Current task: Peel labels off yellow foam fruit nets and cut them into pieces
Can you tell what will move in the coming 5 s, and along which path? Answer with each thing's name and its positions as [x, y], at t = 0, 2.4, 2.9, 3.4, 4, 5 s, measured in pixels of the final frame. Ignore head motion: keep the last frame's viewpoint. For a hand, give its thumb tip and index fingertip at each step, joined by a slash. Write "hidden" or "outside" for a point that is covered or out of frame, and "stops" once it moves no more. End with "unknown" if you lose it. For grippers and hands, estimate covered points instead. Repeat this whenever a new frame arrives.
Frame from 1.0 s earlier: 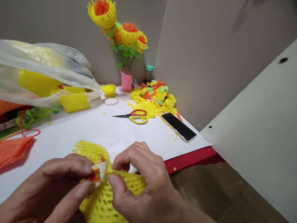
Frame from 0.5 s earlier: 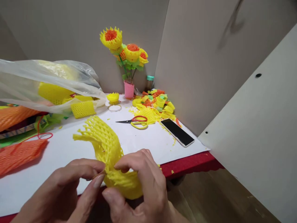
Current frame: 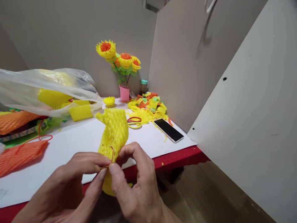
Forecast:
yellow foam fruit net: [113, 149] [123, 166] [123, 166] [118, 163] [121, 170] [122, 171]
red and white sticker label: [108, 164] hidden hidden [113, 159] stops
right hand: [116, 168]/[116, 167] [120, 159]/[119, 158] [119, 157]/[119, 154] [116, 158]/[117, 157] [116, 161]/[119, 155] [118, 156]/[123, 157]

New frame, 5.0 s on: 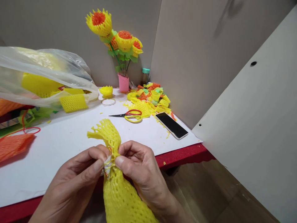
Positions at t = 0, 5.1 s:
yellow foam fruit net: [116, 180] [114, 191]
red and white sticker label: [107, 164] [109, 155]
left hand: [105, 158]/[101, 167] [103, 152]/[105, 154]
right hand: [111, 162]/[118, 160] [117, 172]/[120, 172]

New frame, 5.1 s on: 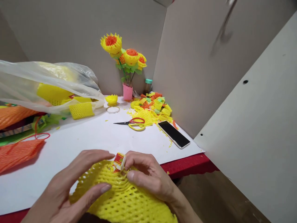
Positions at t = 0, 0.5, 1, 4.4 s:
yellow foam fruit net: [124, 197] [114, 197] [91, 194] [104, 191]
red and white sticker label: [119, 162] [108, 167] [98, 162] [104, 192]
left hand: [116, 159]/[115, 161] [105, 175]/[104, 178] [100, 170]/[99, 175] unknown
right hand: [126, 179]/[129, 178] [117, 169]/[114, 159] [99, 175]/[102, 174] [111, 194]/[109, 196]

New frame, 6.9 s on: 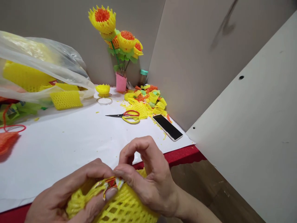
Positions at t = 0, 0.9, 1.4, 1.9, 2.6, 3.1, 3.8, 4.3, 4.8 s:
yellow foam fruit net: [118, 203] [116, 172] [112, 133] [115, 130] [118, 136] [121, 137] [125, 139] [117, 132] [113, 126]
red and white sticker label: [113, 183] [114, 147] [112, 114] [119, 110] [122, 114] [124, 109] [144, 96] [144, 99] [123, 113]
right hand: [115, 170]/[125, 160] [107, 154]/[112, 151] [128, 116]/[118, 115] [125, 112]/[120, 110] [126, 114]/[125, 116] [130, 107]/[129, 109] [145, 95]/[146, 92] [145, 90]/[143, 94] [124, 107]/[123, 109]

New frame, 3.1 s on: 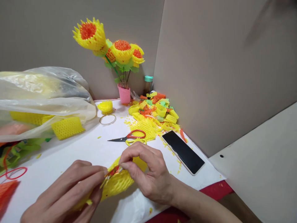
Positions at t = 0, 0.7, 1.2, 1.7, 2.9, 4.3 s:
yellow foam fruit net: [123, 182] [129, 180] [119, 167] [113, 160] stops
red and white sticker label: [115, 170] [146, 136] [147, 137] [118, 163] [109, 166] [116, 167]
right hand: [125, 162]/[122, 169] [147, 132]/[147, 132] [147, 124]/[144, 127] [118, 158]/[120, 152] [107, 171]/[113, 170] [123, 166]/[119, 170]

